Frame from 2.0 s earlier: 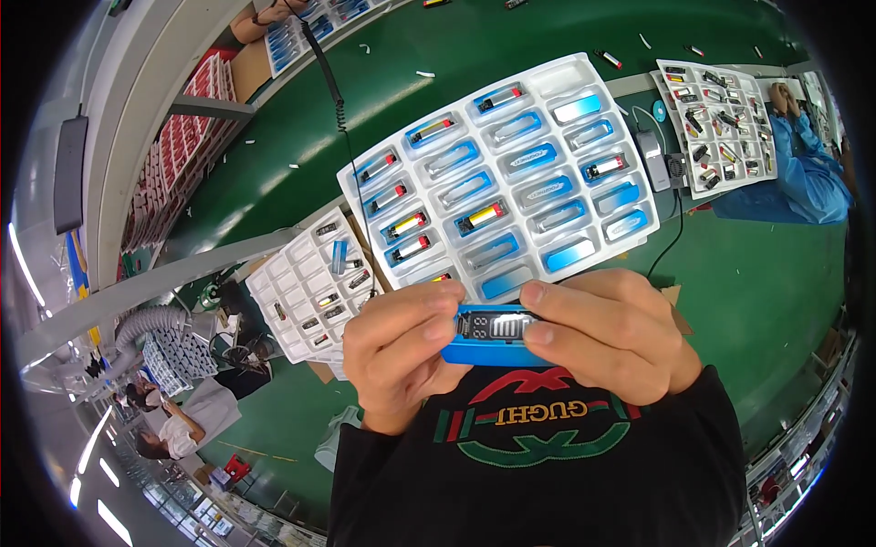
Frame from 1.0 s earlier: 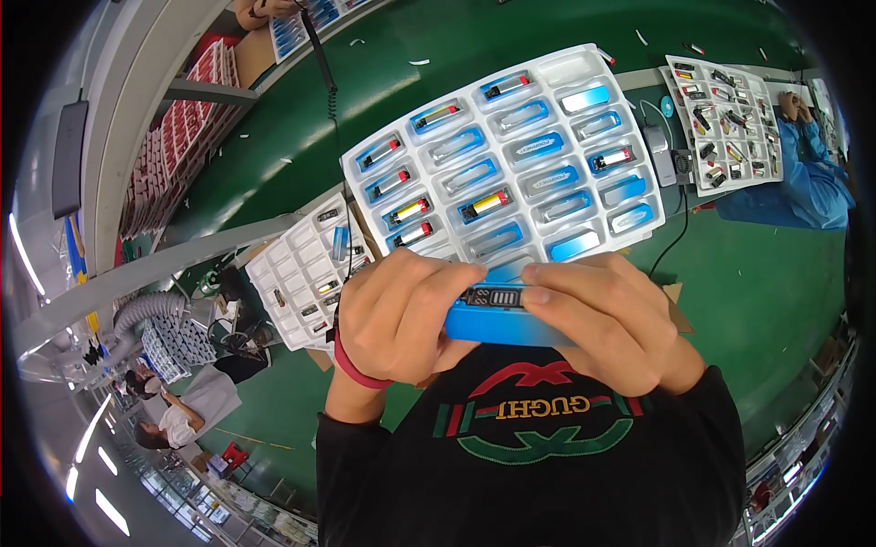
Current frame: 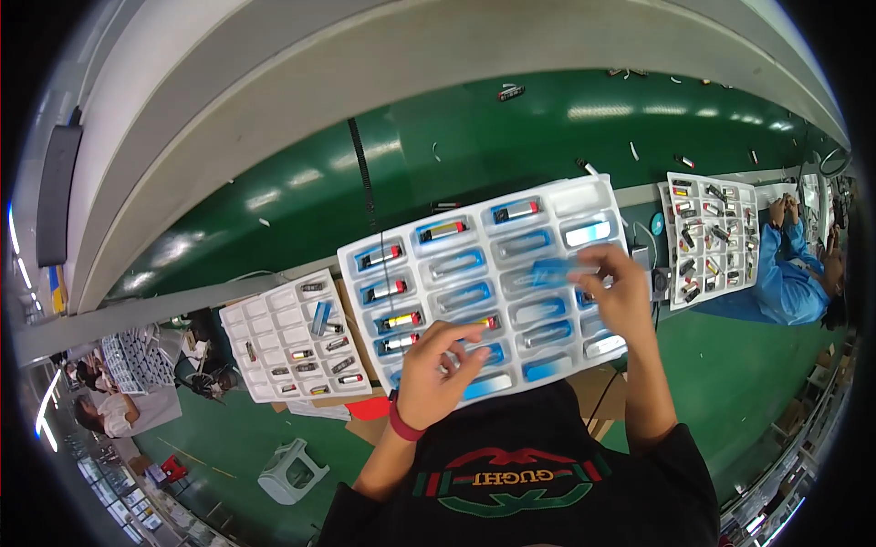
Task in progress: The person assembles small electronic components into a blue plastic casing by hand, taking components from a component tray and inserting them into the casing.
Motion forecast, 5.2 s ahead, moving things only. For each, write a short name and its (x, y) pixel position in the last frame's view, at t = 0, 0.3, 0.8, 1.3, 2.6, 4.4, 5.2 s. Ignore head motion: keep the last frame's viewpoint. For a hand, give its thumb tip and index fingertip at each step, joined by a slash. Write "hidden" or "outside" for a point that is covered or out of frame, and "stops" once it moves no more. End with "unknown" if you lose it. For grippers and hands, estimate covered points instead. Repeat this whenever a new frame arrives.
blue casing with electronic module: (558, 272) (590, 207) hidden hidden (579, 222) stops
battery module with red cap: (587, 167) (587, 167) hidden hidden (493, 394) (513, 428) (504, 471)
left hand: (482, 355)/(482, 331) (451, 330)/(455, 317) (451, 326)/(455, 316) (410, 314)/(412, 310) (448, 405)/(436, 372) (460, 435)/(458, 405) (449, 476)/(446, 464)
right hand: (573, 281)/(579, 259) (602, 210)/(601, 198) (618, 170)/(614, 161) (584, 158)/(584, 152) (510, 409)/(506, 386) (538, 436)/(539, 410) (533, 472)/(537, 441)

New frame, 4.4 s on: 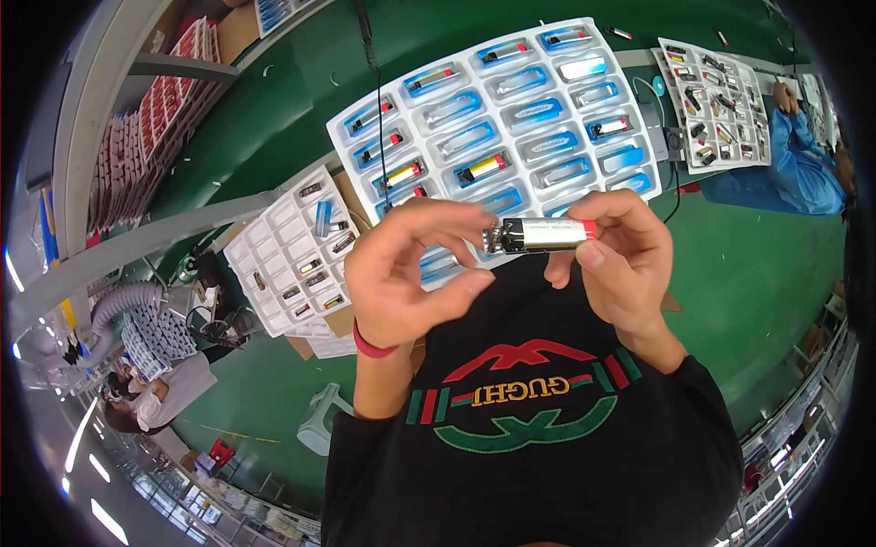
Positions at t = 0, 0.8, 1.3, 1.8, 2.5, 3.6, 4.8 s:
battery module with red cap: (542, 235) (542, 277) (536, 279) (529, 274) (533, 282) (515, 319) (559, 285)
left hand: (478, 257)/(468, 208) (468, 299)/(459, 263) (477, 310)/(466, 274) (455, 290)/(463, 276) (470, 304)/(467, 291) (473, 346)/(473, 344) (475, 285)/(488, 266)
right hand: (576, 241)/(569, 205) (582, 278)/(576, 223) (575, 264)/(561, 227) (566, 285)/(559, 234) (572, 257)/(547, 236) (536, 280)/(517, 284) (573, 310)/(595, 262)

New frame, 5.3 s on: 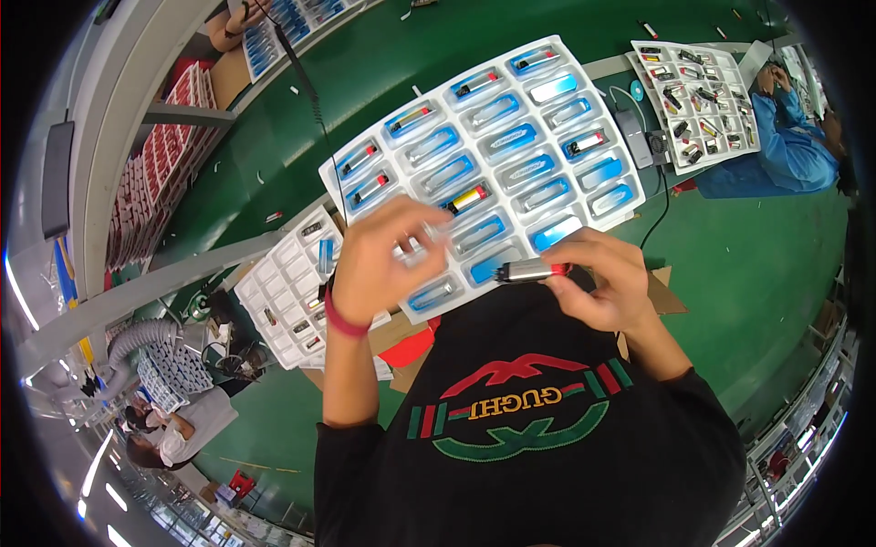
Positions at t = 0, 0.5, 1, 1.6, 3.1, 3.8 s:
blue plastic casing: (431, 145) (429, 143) (457, 228) (460, 239) (454, 244) (440, 138)
battery module with red cap: (531, 271) (543, 231) (488, 225) (459, 240) hidden (439, 139)
left hand: (440, 244)/(439, 223) (428, 161)/(425, 134) (472, 257)/(440, 222) (470, 265)/(439, 227) (446, 264)/(435, 250) (299, 296)/(291, 292)
right hand: (551, 278)/(549, 255) (565, 233)/(567, 213) (515, 227)/(518, 188) (476, 234)/(489, 186) (476, 255)/(469, 231) (453, 128)/(452, 121)

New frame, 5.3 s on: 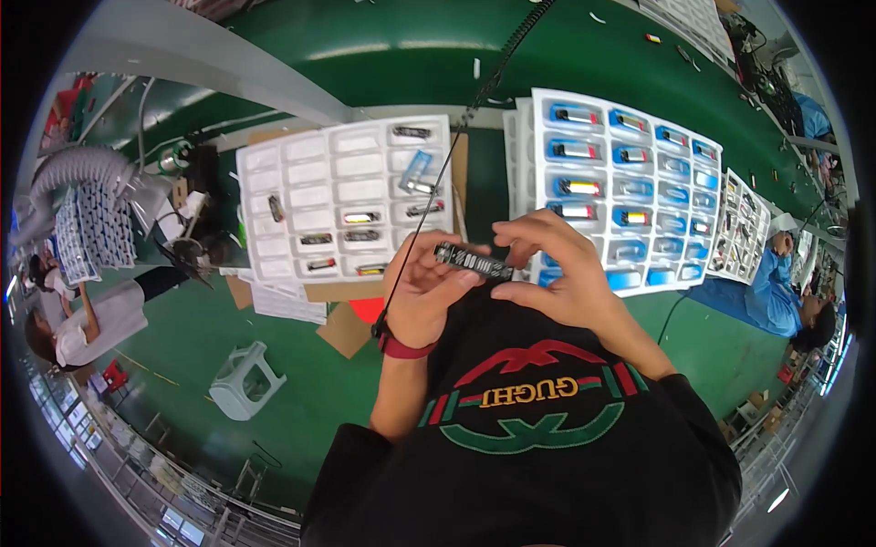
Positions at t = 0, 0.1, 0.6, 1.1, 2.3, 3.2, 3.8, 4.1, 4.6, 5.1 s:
battery module with red cap: (474, 261) (510, 266) (663, 301) (713, 317) (699, 326) (702, 269) (673, 266) (666, 267) (669, 264) hidden
blue plastic casing: (672, 165) (672, 165) (672, 165) (672, 165) (672, 165) (669, 167) (676, 269) (673, 272) (669, 268) (649, 288)
left hand: (469, 276)/(452, 235) (502, 280)/(485, 242) (611, 304)/(612, 271) (649, 324)/(658, 298) (656, 314)/(676, 296) (655, 170)/(669, 152) (656, 284)/(664, 247) (648, 286)/(658, 249) (650, 282)/(658, 251) (630, 298)/(639, 261)
right hand: (504, 287)/(502, 230) (518, 293)/(519, 244) (641, 306)/(645, 270) (710, 305)/(676, 322) (672, 321)/(664, 340) (699, 279)/(702, 267) (676, 275)/(689, 251) (682, 274)/(688, 252) (669, 266)/(697, 240) (656, 304)/(664, 276)

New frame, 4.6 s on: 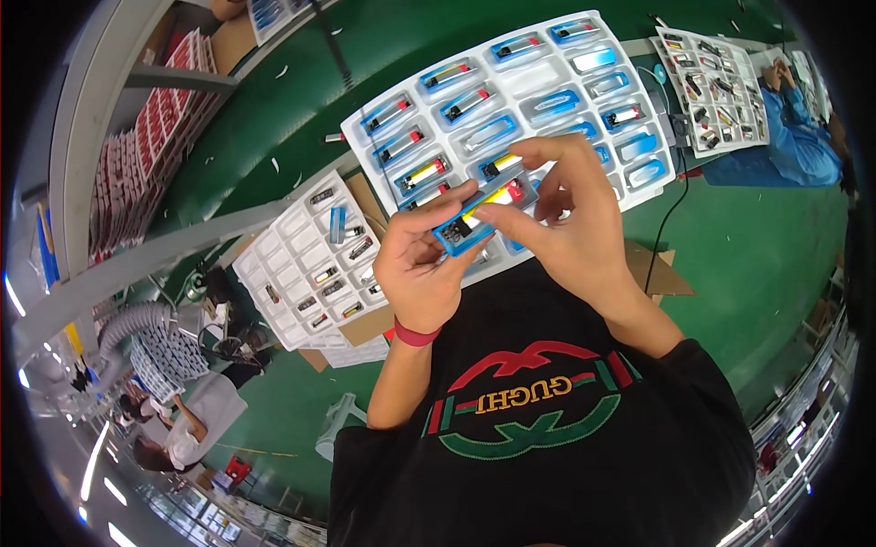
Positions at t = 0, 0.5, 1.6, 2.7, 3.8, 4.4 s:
battery module with red cap: (482, 212) hidden hidden (535, 75) stops
blue plastic casing: (482, 216) (490, 245) (532, 217) (535, 77) stops
battery module with red cap: (333, 138) (333, 138) (333, 138) (304, 142) (578, 241) (586, 247)
left hand: (485, 238)/(453, 209) (474, 265)/(461, 224) (454, 240)/(439, 208) (288, 163)/(274, 147) (515, 252)/(533, 207) (494, 262)/(524, 239)
right hand: (492, 211)/(518, 156) (521, 255)/(507, 221) (540, 204)/(526, 182) (481, 162)/(468, 131) (586, 260)/(585, 225) (595, 259)/(584, 218)

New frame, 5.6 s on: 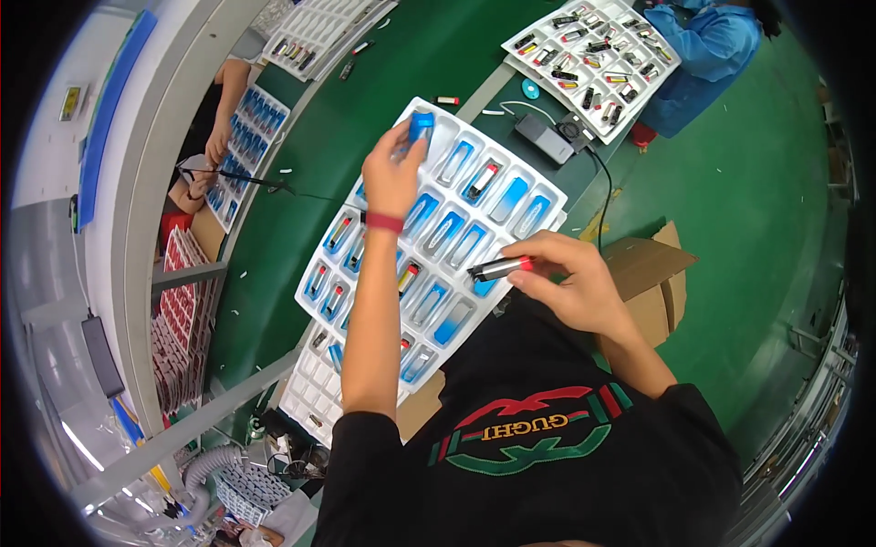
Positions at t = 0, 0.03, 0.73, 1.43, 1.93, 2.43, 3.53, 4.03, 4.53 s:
battery module with red cap: (501, 268) (500, 265) (378, 337) (369, 363) (362, 361) hidden (368, 425) (366, 405) hidden
blue plastic casing: (420, 133) (413, 141) (364, 336) (375, 364) (371, 355) (404, 371) (386, 424) (392, 411) (397, 404)
left hand: (425, 150)/(413, 128) (412, 154)/(400, 130) (378, 353)/(340, 332) (395, 371)/(357, 362) (394, 369)/(353, 367) (405, 383)/(384, 357) (392, 412)/(363, 397) (386, 414)/(363, 404) (390, 414)/(374, 406)
right hand: (512, 281)/(506, 255) (514, 278)/(508, 252) (402, 332)/(389, 306) (389, 358)/(377, 328) (382, 348)/(375, 304) (421, 380)/(403, 350) (417, 410)/(388, 407) (418, 391)/(385, 379) (425, 400)/(389, 382)

